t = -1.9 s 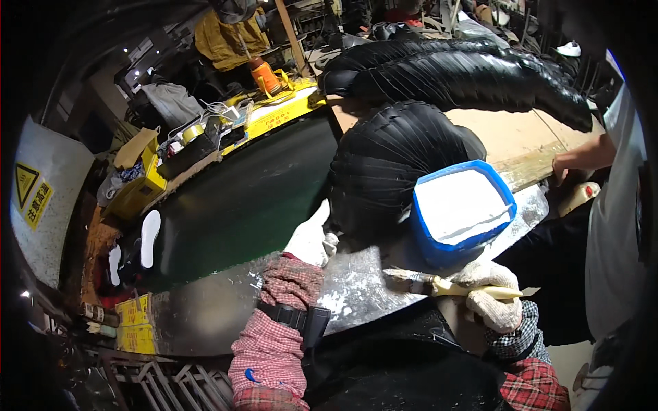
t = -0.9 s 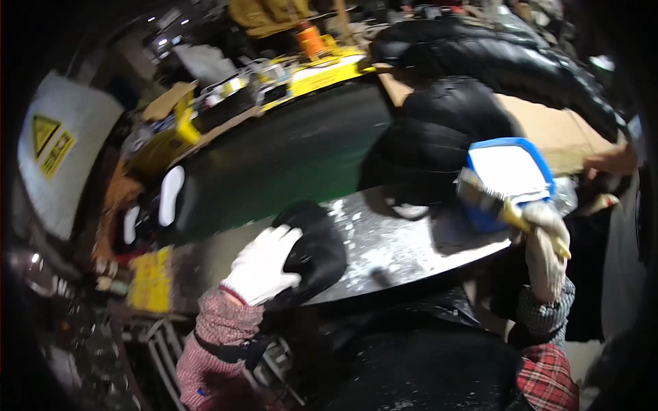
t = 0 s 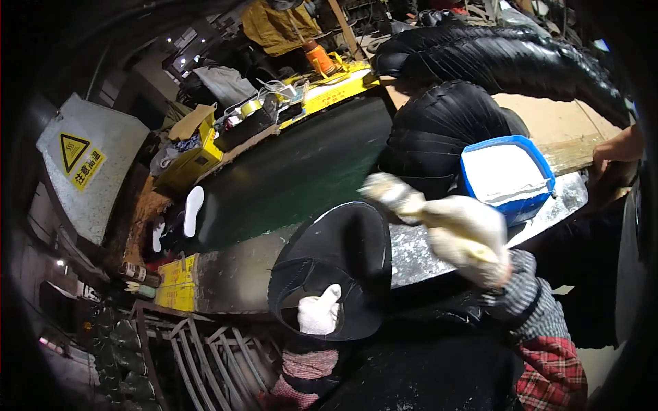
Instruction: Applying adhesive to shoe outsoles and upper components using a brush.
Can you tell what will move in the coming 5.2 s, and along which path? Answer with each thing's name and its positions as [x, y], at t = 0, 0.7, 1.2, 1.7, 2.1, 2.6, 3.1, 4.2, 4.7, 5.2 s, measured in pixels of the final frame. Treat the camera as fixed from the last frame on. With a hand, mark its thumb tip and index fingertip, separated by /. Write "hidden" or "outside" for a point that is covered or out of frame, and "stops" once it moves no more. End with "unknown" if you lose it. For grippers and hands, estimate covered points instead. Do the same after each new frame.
wooden-handled glue brush: [409, 206] [281, 283] [369, 264] [373, 297] [402, 224] [408, 309] [318, 290] [351, 279] [344, 313] [433, 237]
black shoe upper: [332, 269] [318, 245] [293, 257] [297, 238] [288, 259] [322, 254] [322, 271] hidden [187, 226] [187, 226]
left hand: [335, 286]/[328, 310] [338, 286]/[349, 278] [286, 241]/[294, 219] [297, 258]/[313, 247] [296, 271]/[312, 258] [328, 274]/[334, 274] [346, 299]/[357, 295] outside [315, 401]/[317, 401] [275, 382]/[296, 360]
right hand: [435, 225]/[432, 207] [288, 307]/[264, 278] [381, 270]/[380, 252] [393, 298]/[385, 287] [410, 226]/[408, 220] [436, 323]/[423, 299] [327, 309]/[333, 308] [355, 279]/[352, 262] [351, 323]/[352, 307] [461, 256]/[459, 238]

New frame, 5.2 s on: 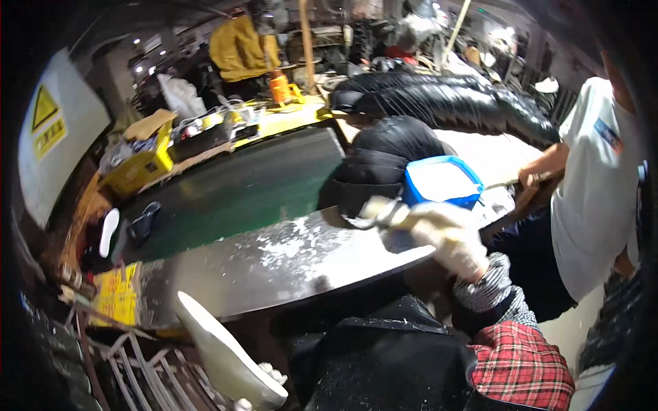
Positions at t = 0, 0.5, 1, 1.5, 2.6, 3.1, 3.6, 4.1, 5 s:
wooden-handled glue brush: [401, 218] [469, 183] [315, 250] [313, 230] [325, 306] [329, 267] [352, 250] [439, 209] [477, 207]
green shoe last with white sole: [231, 354] [314, 294] [302, 302] [299, 291] [291, 298] [293, 305] [226, 261] [160, 204] [160, 204]
black shoe upper: hidden hidden hidden hidden hidden hidden hidden [361, 203] [288, 253]
left hand: [244, 391]/[262, 366] [279, 323]/[315, 303] [267, 335]/[310, 328] [273, 328]/[305, 310] [269, 326]/[303, 310] [264, 337]/[311, 328] [204, 277]/[229, 282] [325, 199]/[338, 212] [270, 261]/[268, 239]
right hand: [426, 229]/[421, 218] [474, 180]/[472, 179] [329, 257]/[322, 249] [307, 236]/[307, 236] [353, 288]/[344, 287] [351, 282]/[339, 275] [372, 267]/[363, 254] [463, 224]/[458, 209] [485, 212]/[486, 207]

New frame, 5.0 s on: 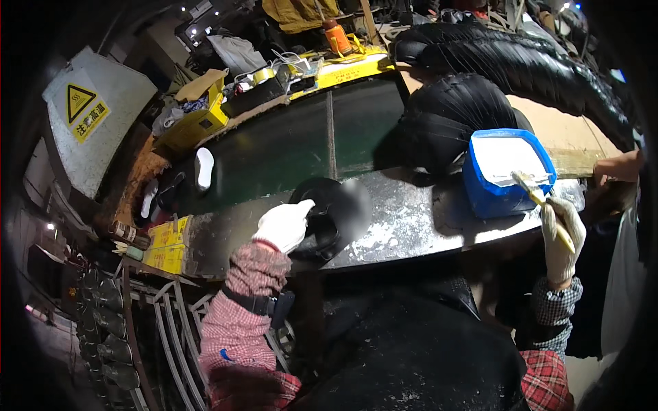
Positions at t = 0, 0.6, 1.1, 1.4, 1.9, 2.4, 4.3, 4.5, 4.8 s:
wooden-handled glue brush: [540, 200] [347, 169] [309, 235] [298, 259] [372, 268] [405, 236] [396, 209] [374, 228] [368, 245]
black shoe upper: [327, 218] [300, 248] [339, 214] [336, 203] [342, 216] [309, 201] [193, 181] stops
left hand: [305, 226]/[307, 202] [309, 257]/[315, 263] [337, 261]/[339, 243] [335, 255]/[337, 234] [319, 202]/[321, 175] [313, 236]/[314, 222] [285, 321]/[298, 316] outside [313, 406]/outside
right hand: [548, 209]/[551, 203] [367, 178]/[359, 168] [313, 255]/[304, 232] [316, 284]/[302, 250] [391, 284]/[385, 263] [421, 241]/[415, 227] [416, 209]/[412, 196] [387, 227]/[386, 216] [374, 249]/[376, 234]

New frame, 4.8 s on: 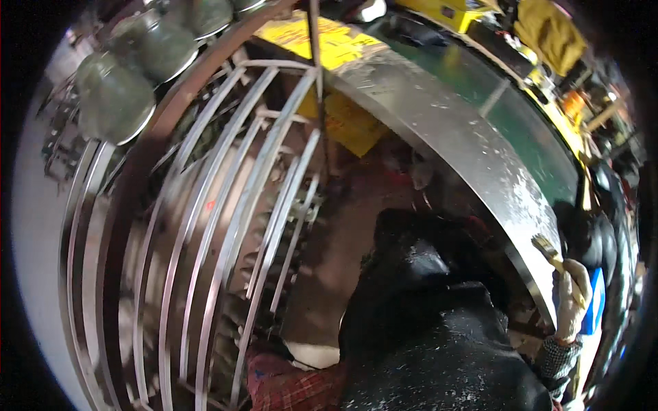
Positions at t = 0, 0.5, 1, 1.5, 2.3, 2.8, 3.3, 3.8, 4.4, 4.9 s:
wooden-handled glue brush: [558, 264] [554, 272] [560, 262] [602, 315] [567, 228] [576, 248] [553, 302] [564, 229] [595, 293] [586, 322]
green shoe last with white sole: hidden hidden [384, 254] hidden [589, 262] [594, 256] [605, 280] [571, 244] [619, 138] [619, 138]
left hand: [264, 305]/[260, 311] [281, 255]/[284, 258] [324, 275]/[347, 279] [547, 235]/[546, 240] [464, 239]/[482, 256] [468, 240]/[490, 257] [477, 230]/[501, 264] [441, 232]/[472, 253] [516, 133]/[518, 156] [572, 217]/[570, 208]
right hand: [565, 273]/[567, 264] [561, 282]/[562, 273] [564, 280]/[569, 268] [607, 315]/[603, 315] [571, 235]/[564, 225] [577, 249]/[570, 242] [564, 317]/[556, 303] [562, 243]/[567, 227] [582, 311]/[596, 302] [577, 334]/[588, 329]

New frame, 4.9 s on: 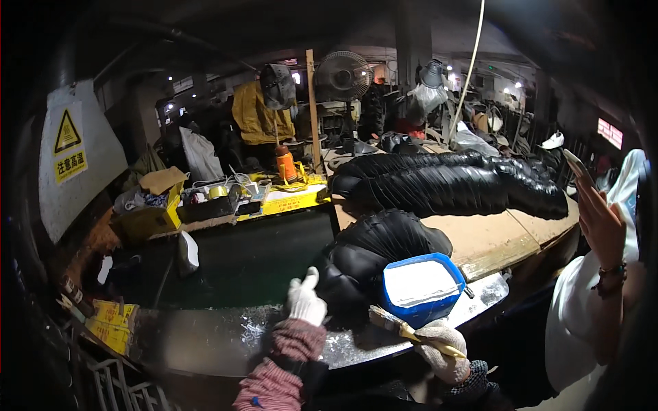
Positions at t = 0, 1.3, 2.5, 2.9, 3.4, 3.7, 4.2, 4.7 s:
wooden-handled glue brush: [409, 332] [448, 303] [327, 329] [251, 352] [333, 346] [316, 358] [333, 349] [338, 371]
black shoe upper: [344, 288] [261, 325] [231, 361] [271, 343] [258, 337] [265, 328] [242, 338] [249, 347]
left hand: [320, 281]/[315, 277] [254, 341]/[258, 350] [244, 367]/[243, 350] [272, 365]/[275, 349] [250, 333]/[262, 319] [245, 327]/[257, 317] [250, 349]/[259, 342] [276, 365]/[272, 357]
right hand: [416, 347]/[418, 332] [447, 303]/[452, 298] [323, 327]/[322, 326] [260, 383]/[248, 366] [342, 357]/[337, 353] [327, 368]/[324, 363] [346, 351]/[342, 346] [352, 380]/[342, 369]

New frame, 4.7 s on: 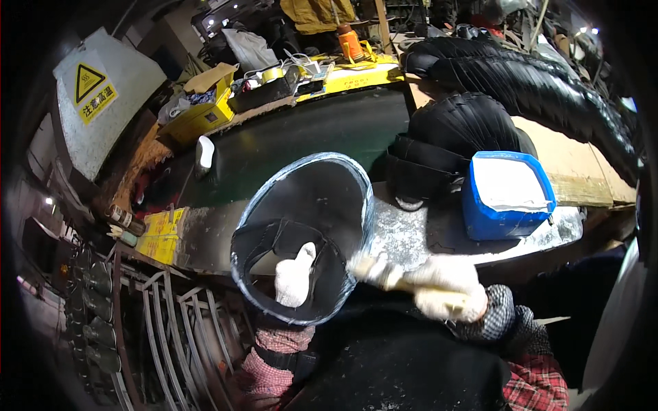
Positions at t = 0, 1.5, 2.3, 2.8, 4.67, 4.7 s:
wooden-handled glue brush: [401, 279] [375, 252] [322, 297] [358, 266] [360, 246] [354, 266]
black shoe upper: [302, 238] [224, 166] stops
left hand: [328, 262]/[324, 251] [247, 288]/[261, 295] [238, 307]/[243, 305] [239, 277]/[246, 279] [283, 300]/[324, 288] [283, 299]/[324, 287]
right hand: [415, 295]/[406, 278] [394, 259]/[394, 243] [323, 296]/[315, 282] [356, 279]/[357, 259] [370, 249]/[366, 241] [372, 266]/[368, 257]

